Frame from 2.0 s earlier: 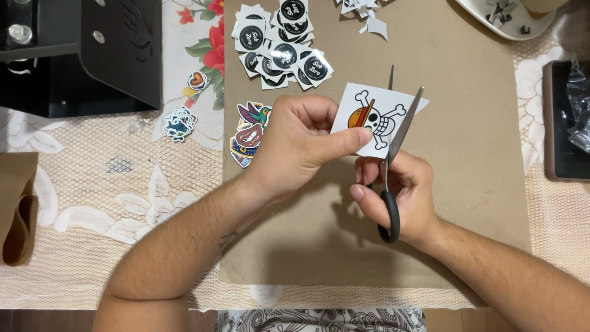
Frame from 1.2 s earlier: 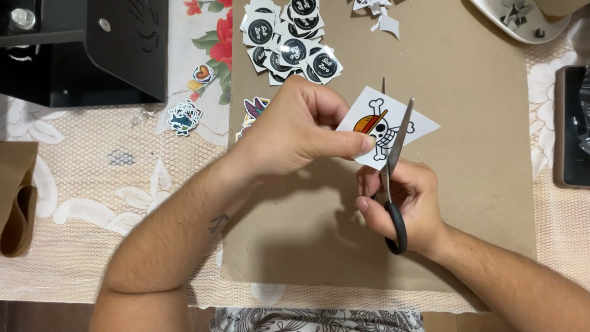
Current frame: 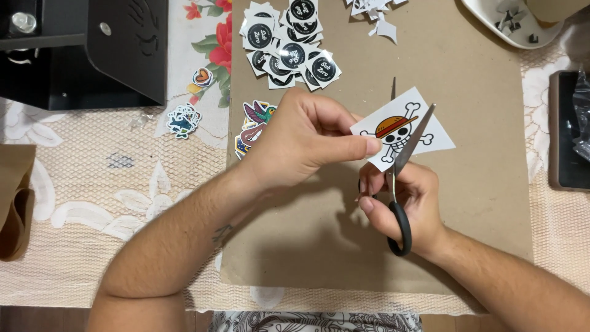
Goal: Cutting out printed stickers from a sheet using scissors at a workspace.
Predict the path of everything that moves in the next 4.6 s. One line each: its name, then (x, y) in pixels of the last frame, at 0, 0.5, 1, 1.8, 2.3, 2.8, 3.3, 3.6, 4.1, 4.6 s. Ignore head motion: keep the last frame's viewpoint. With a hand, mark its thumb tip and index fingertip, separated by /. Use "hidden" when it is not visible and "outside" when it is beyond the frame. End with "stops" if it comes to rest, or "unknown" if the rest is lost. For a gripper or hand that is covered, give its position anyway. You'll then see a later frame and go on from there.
black-handled scissors: (394, 181) (382, 189) (377, 192) (389, 187) (392, 183) (393, 179) (389, 183) (390, 182) (404, 172) (405, 170)
straw-hat skull sticker sheet: (401, 132) (390, 143) (385, 150) (394, 143) (396, 140) (397, 137) (387, 139) (387, 138) (383, 143) (383, 149)
left hand: (379, 145)/(371, 149) (369, 154)/(338, 162) (363, 155)/(349, 163) (376, 156)/(366, 169) (379, 155)/(365, 165) (376, 153)/(360, 158) (382, 134)/(368, 143) (382, 136)/(364, 146) (382, 149)/(373, 158) (381, 157)/(370, 171)
right hand: (362, 197)/(375, 195) (355, 209)/(368, 205) (352, 215)/(362, 208) (358, 206)/(371, 204) (361, 204)/(374, 202) (362, 199)/(374, 201) (357, 202)/(369, 199) (360, 200)/(372, 199) (372, 191)/(384, 192) (373, 187)/(377, 196)

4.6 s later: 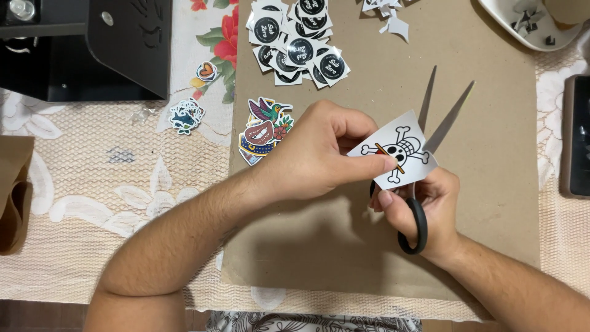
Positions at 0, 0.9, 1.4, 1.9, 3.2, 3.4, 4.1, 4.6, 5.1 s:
black-handled scissors: (415, 173) (416, 170) (413, 169) (412, 169) (408, 169) (408, 170) (406, 173) (403, 175) (402, 178)
straw-hat skull sticker sheet: (395, 152) (394, 143) (394, 137) (391, 134) (387, 140) (387, 139) (387, 141) (382, 142) (379, 145)
left hand: (392, 159)/(380, 174) (390, 150)/(384, 158) (387, 142)/(375, 152) (383, 136)/(372, 144) (396, 139)/(389, 155) (394, 137)/(387, 154) (395, 145)/(385, 155) (393, 146)/(381, 152) (387, 151)/(385, 154)
right hand: (381, 190)/(384, 198) (380, 189)/(392, 195) (377, 189)/(392, 196) (375, 190)/(390, 195) (372, 187)/(386, 192) (373, 186)/(385, 193) (372, 190)/(387, 195) (369, 193)/(385, 198) (369, 196)/(382, 200)

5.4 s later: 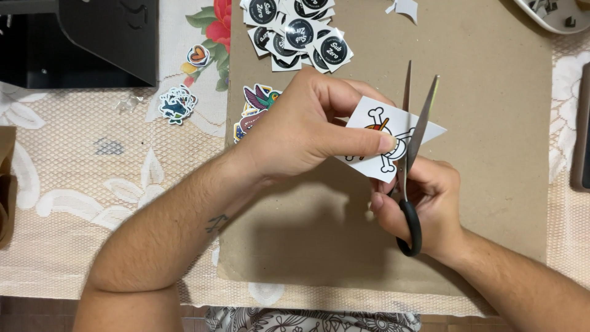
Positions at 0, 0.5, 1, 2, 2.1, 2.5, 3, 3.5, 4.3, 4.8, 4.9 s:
black-handled scissors: (406, 172) (402, 177) (397, 181) (399, 178) (399, 179) (402, 176) (420, 168) (421, 167) (425, 162) (420, 161) (420, 160)
straw-hat skull sticker sheet: (384, 139) (381, 144) (374, 147) (374, 148) (374, 149) (378, 149) (401, 161) (401, 163) (411, 170) (418, 177) (419, 176)
left hand: (390, 145)/(387, 145) (390, 152)/(387, 149) (382, 156)/(362, 157) (394, 133)/(385, 138) (394, 134)/(383, 142) (394, 133)/(388, 136) (396, 151)/(393, 152) (396, 153)/(394, 158) (398, 169)/(394, 173) (405, 191)/(384, 186) (406, 192)/(383, 187)
right hand: (370, 194)/(386, 200) (369, 195)/(387, 202) (367, 202)/(384, 209) (368, 200)/(384, 202) (368, 201)/(385, 203) (370, 197)/(385, 202) (382, 190)/(384, 195) (378, 183)/(386, 196) (377, 186)/(385, 199) stops

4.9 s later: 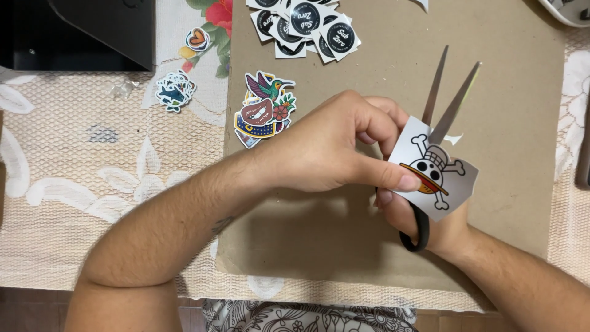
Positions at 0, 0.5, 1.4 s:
straw-hat skull sticker sheet: (431, 172) (428, 162) (415, 160)
left hand: (417, 188)/(392, 181) (410, 168)/(398, 164) (403, 161)/(396, 156)
right hand: (382, 184)/(382, 196) (386, 181)/(391, 192) (387, 167)/(413, 190)

